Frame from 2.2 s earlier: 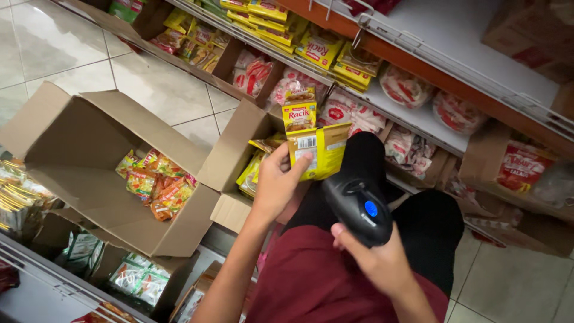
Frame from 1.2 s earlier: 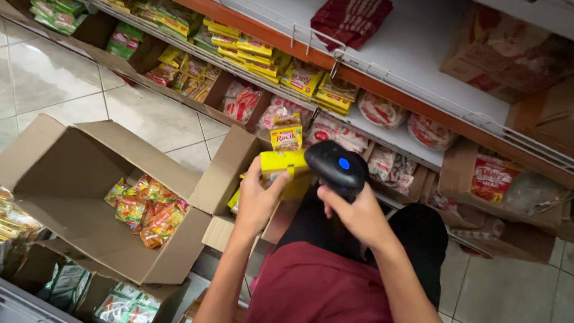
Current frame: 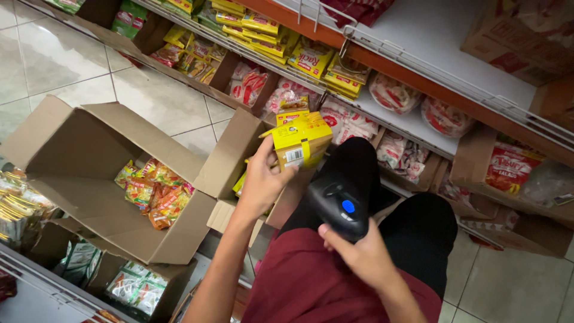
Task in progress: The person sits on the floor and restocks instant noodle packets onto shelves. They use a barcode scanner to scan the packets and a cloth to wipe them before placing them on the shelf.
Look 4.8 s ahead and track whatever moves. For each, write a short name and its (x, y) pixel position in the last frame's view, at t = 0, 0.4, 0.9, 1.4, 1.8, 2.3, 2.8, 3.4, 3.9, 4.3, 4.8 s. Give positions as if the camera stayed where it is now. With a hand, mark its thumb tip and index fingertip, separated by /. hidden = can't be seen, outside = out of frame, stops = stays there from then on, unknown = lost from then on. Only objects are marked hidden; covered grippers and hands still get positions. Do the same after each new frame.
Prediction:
black barcode scanner: (340, 207) (378, 181) (364, 156) (363, 118) (365, 107) (373, 120) (328, 194) (355, 171) (378, 157) (377, 129) (344, 198)
strip of yellow Racik sachets: (301, 142) (321, 156) (303, 155) (302, 148) (307, 141) (300, 160) (307, 142) (302, 144) (299, 155) (314, 165) (306, 150)
left hand: (298, 167)/(290, 135) (307, 175)/(304, 145) (290, 178)/(283, 160) (291, 186)/(291, 169) (285, 183)/(284, 169) (284, 156)/(287, 140) (296, 149)/(292, 126) (291, 152)/(291, 122) (265, 147)/(277, 120) (307, 173)/(309, 151) (300, 165)/(300, 144)
right hand: (325, 228)/(328, 225) (362, 204)/(349, 186) (352, 172)/(339, 141) (358, 120)/(331, 109) (360, 105)/(333, 105) (356, 135)/(355, 129) (311, 214)/(314, 214) (338, 193)/(333, 168) (367, 179)/(348, 152) (360, 147)/(351, 129) (328, 220)/(334, 213)

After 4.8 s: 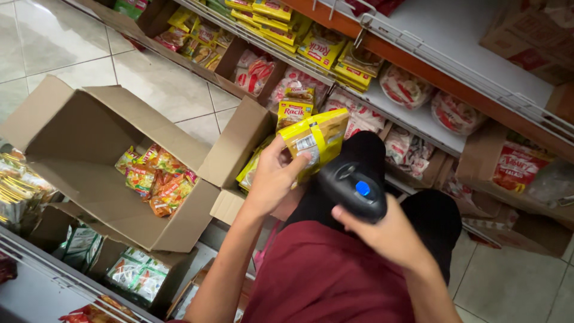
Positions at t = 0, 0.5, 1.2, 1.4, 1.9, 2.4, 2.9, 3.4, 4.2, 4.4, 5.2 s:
black barcode scanner: (352, 190) (352, 196) (364, 163) (374, 160) (329, 161) (350, 155) (339, 130) (363, 133) (359, 200) (385, 175) (354, 152)
strip of yellow Racik sachets: (316, 141) (319, 142) (308, 148) (305, 154) (257, 184) (252, 185) (288, 160) (285, 162) (308, 137) (305, 134) (282, 129)
left hand: (309, 156)/(309, 134) (314, 155)/(312, 135) (293, 150)/(303, 128) (302, 196)/(305, 170) (248, 221)/(257, 198) (230, 233)/(237, 196) (282, 194)/(286, 173) (288, 180)/(289, 162) (292, 127)/(310, 126) (286, 124)/(305, 120) (240, 119)/(264, 101)
right hand: (336, 213)/(342, 205) (335, 222)/(342, 220) (355, 197)/(338, 171) (364, 198)/(332, 162) (325, 196)/(292, 151) (352, 189)/(301, 128) (335, 130)/(305, 128) (350, 147)/(345, 143) (342, 224)/(344, 223) (363, 191)/(361, 178) (330, 177)/(329, 169)

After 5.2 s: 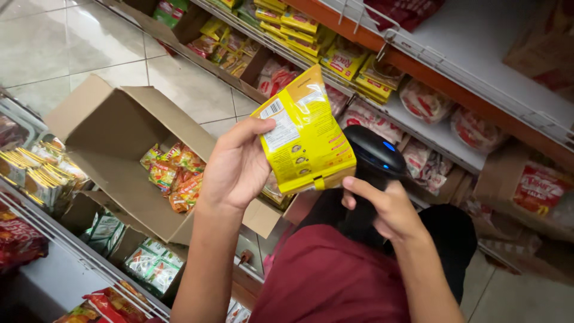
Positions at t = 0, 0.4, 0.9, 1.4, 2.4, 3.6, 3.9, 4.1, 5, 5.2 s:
black barcode scanner: (372, 160) (379, 164) (399, 163) (479, 155) (400, 109) (370, 200) (407, 149) (380, 138) (379, 140) (391, 133)
strip of yellow Racik sachets: (305, 133) (300, 139) (284, 133) (254, 155) (323, 143) (339, 141) (331, 130) (329, 123) (320, 150) (330, 149)
left hand: (268, 121)/(291, 106) (255, 120)/(277, 104) (212, 95)/(252, 60) (139, 110)/(235, 57) (311, 134)/(318, 122) (332, 142)/(332, 128) (323, 136)/(324, 118) (317, 133)/(317, 109) (285, 126)/(301, 119) (304, 143)/(320, 135)
right hand: (347, 182)/(347, 175) (349, 191)/(347, 179) (354, 202)/(354, 166) (375, 221)/(362, 160) (369, 124)/(374, 113) (351, 216)/(358, 209) (378, 157)/(380, 144) (356, 150)/(361, 130) (347, 156)/(356, 142) (358, 142)/(367, 132)

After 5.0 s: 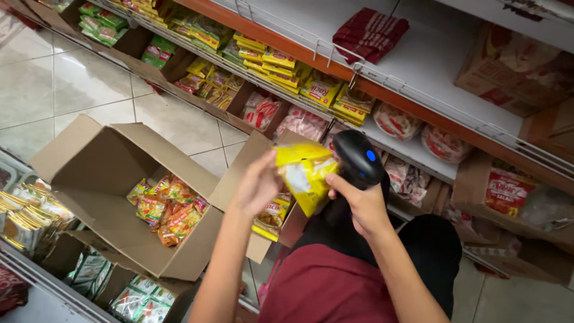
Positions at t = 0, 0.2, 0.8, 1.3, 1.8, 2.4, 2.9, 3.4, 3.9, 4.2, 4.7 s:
black barcode scanner: (357, 161) (367, 154) (405, 156) (556, 177) (451, 221) (461, 230) (454, 183) (475, 184) (491, 179) (423, 198) (460, 188)
strip of yellow Racik sachets: (306, 174) (315, 172) (340, 150) (455, 139) (436, 142) (417, 150) (403, 135) (392, 149) (412, 156) (404, 144) (405, 149)
left hand: (272, 154)/(286, 147) (291, 169)/(304, 161) (334, 149)/(334, 127) (460, 133)/(462, 101) (432, 149)/(431, 129) (415, 166)/(406, 149) (390, 115)/(402, 94) (360, 112)/(384, 112) (401, 152)/(404, 140) (394, 146)/(399, 135) (394, 142)/(400, 128)
right hand: (330, 178)/(337, 164) (339, 164)/(346, 155) (377, 162)/(383, 149) (503, 177)/(518, 156) (419, 230)/(424, 217) (428, 246)/(422, 228) (426, 192)/(422, 172) (445, 202)/(428, 168) (453, 182)/(456, 164) (396, 212)/(403, 199) (421, 200)/(432, 173)

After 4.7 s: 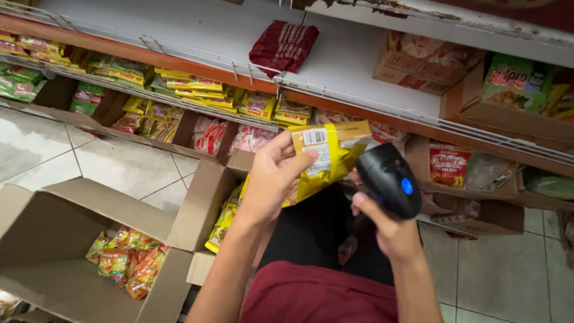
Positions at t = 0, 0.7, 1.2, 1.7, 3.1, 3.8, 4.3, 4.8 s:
black barcode scanner: (387, 181) (387, 165) (343, 217) (376, 186) (362, 243) (397, 91) (394, 91) (402, 88)
strip of yellow Racik sachets: (326, 158) (318, 170) (305, 166) (309, 174) (320, 179) (308, 163) (301, 169) (305, 180)
left hand: (313, 154)/(318, 137) (314, 199)/(316, 177) (300, 182)/(302, 162) (298, 183)/(301, 156) (320, 202)/(318, 179) (300, 169)/(302, 146) (291, 172)/(297, 151) (275, 178)/(290, 161)
right hand: (356, 201)/(362, 172) (366, 181)/(361, 151) (325, 239)/(331, 228) (351, 213)/(351, 178) (341, 264)/(343, 251) (400, 114)/(411, 96) (403, 108)/(407, 84) (303, 167)/(302, 148)

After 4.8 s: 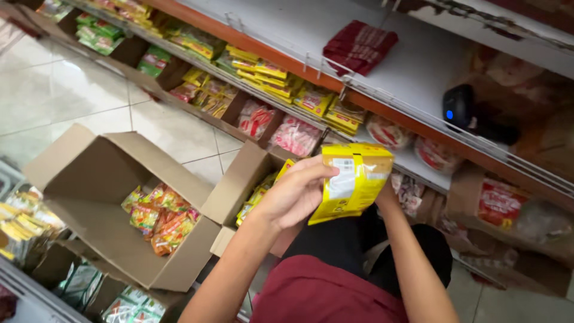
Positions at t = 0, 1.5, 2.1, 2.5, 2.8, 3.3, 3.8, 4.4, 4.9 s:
strip of yellow Racik sachets: (353, 181) (454, 188) (464, 168) (448, 179) (393, 177) (532, 73) outside outside outside
left hand: (334, 171)/(351, 158) (309, 165)/(307, 163) (316, 173)/(314, 171) (310, 154)/(306, 160) (368, 113)/(367, 121) unknown
right hand: (349, 169)/(352, 150) (541, 209)/(538, 210) outside outside (525, 193)/(504, 184) (463, 205)/(448, 194) (488, 199)/(467, 180) outside outside/(549, 235)

